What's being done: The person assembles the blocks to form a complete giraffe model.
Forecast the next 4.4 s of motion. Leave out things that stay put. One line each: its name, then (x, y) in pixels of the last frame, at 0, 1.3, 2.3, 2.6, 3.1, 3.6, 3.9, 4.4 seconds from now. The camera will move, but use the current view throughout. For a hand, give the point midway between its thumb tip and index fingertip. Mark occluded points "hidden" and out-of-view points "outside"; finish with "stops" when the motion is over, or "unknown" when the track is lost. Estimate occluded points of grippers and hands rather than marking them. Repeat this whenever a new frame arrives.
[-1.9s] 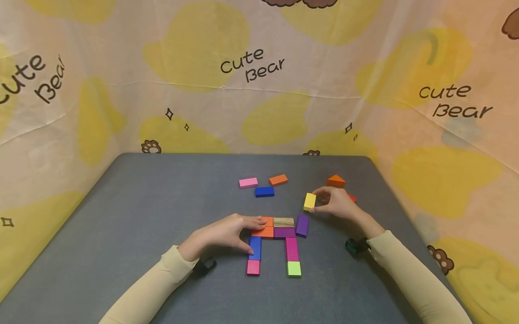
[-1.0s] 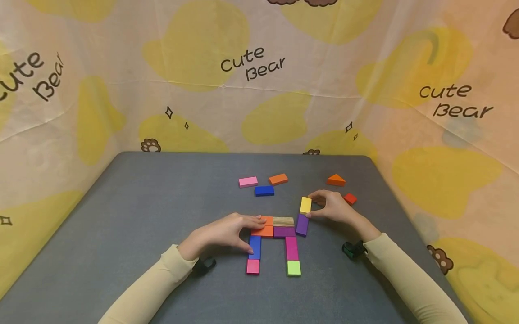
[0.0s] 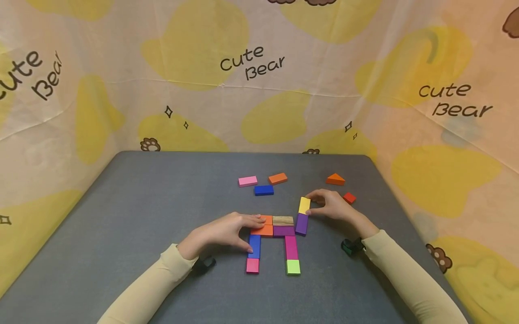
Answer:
right hand: (304, 206) (300, 186) (277, 176) (276, 175) (276, 171) (274, 175) stops

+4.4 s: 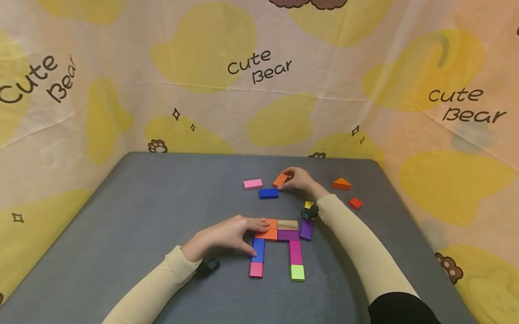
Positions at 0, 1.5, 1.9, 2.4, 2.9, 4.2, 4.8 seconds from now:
orange rectangular block: (281, 181) (300, 180) (308, 187) (313, 192) (312, 194) stops
right hand: (277, 180) (298, 180) (305, 187) (310, 193) (310, 194) (309, 193) (287, 180)

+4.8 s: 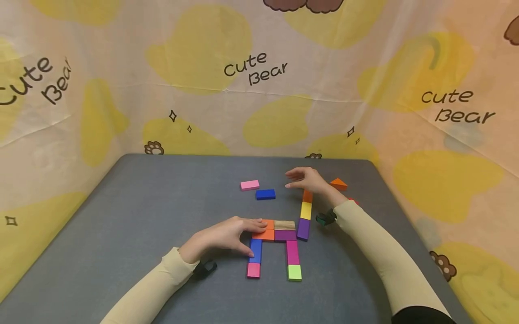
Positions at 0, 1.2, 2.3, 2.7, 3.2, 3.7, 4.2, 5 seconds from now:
dark blue rectangular block: (265, 194) (274, 197) (277, 197) (276, 198) (277, 197) (284, 188) (305, 180) (310, 180)
right hand: (284, 181) (273, 194) (274, 198) (274, 198) (274, 198) (282, 189) (302, 180) (308, 180)

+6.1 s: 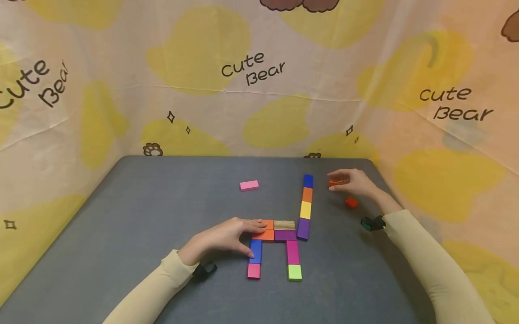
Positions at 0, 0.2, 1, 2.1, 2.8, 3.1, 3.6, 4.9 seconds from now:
small red square block: (351, 202) (351, 202) (351, 202) (345, 182) (323, 166) (317, 165) (313, 168) (309, 172)
right hand: (327, 183) (340, 188) (349, 203) (342, 183) (321, 168) (315, 166) (311, 169) (308, 172)

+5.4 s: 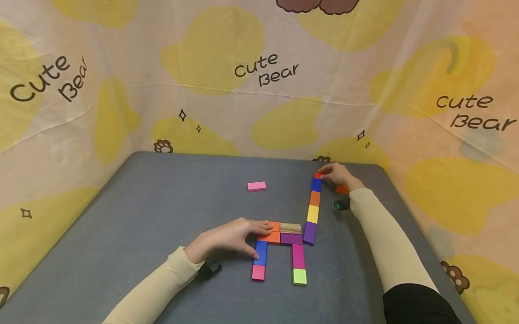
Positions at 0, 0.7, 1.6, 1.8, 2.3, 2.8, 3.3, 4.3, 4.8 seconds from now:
orange triangular block: (342, 190) (342, 190) (345, 188) (345, 188) (341, 180) (336, 177) stops
right hand: (317, 174) (342, 179) (340, 188) (340, 188) (338, 180) (332, 177) (329, 177) (337, 178) (314, 206)

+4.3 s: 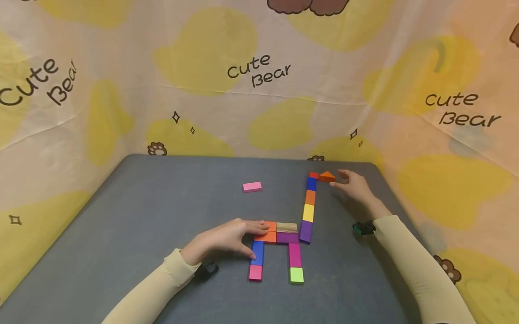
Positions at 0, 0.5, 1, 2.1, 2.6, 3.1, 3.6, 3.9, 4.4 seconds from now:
light pink rectangular block: (252, 186) (252, 186) (252, 186) (252, 187) (253, 187) (253, 187) (245, 213) (243, 222) (244, 227)
left hand: (260, 245) (259, 245) (260, 245) (248, 186) (246, 188) (246, 189) (238, 214) (235, 224) (236, 228)
right hand: (332, 177) (310, 205) (304, 216) unknown

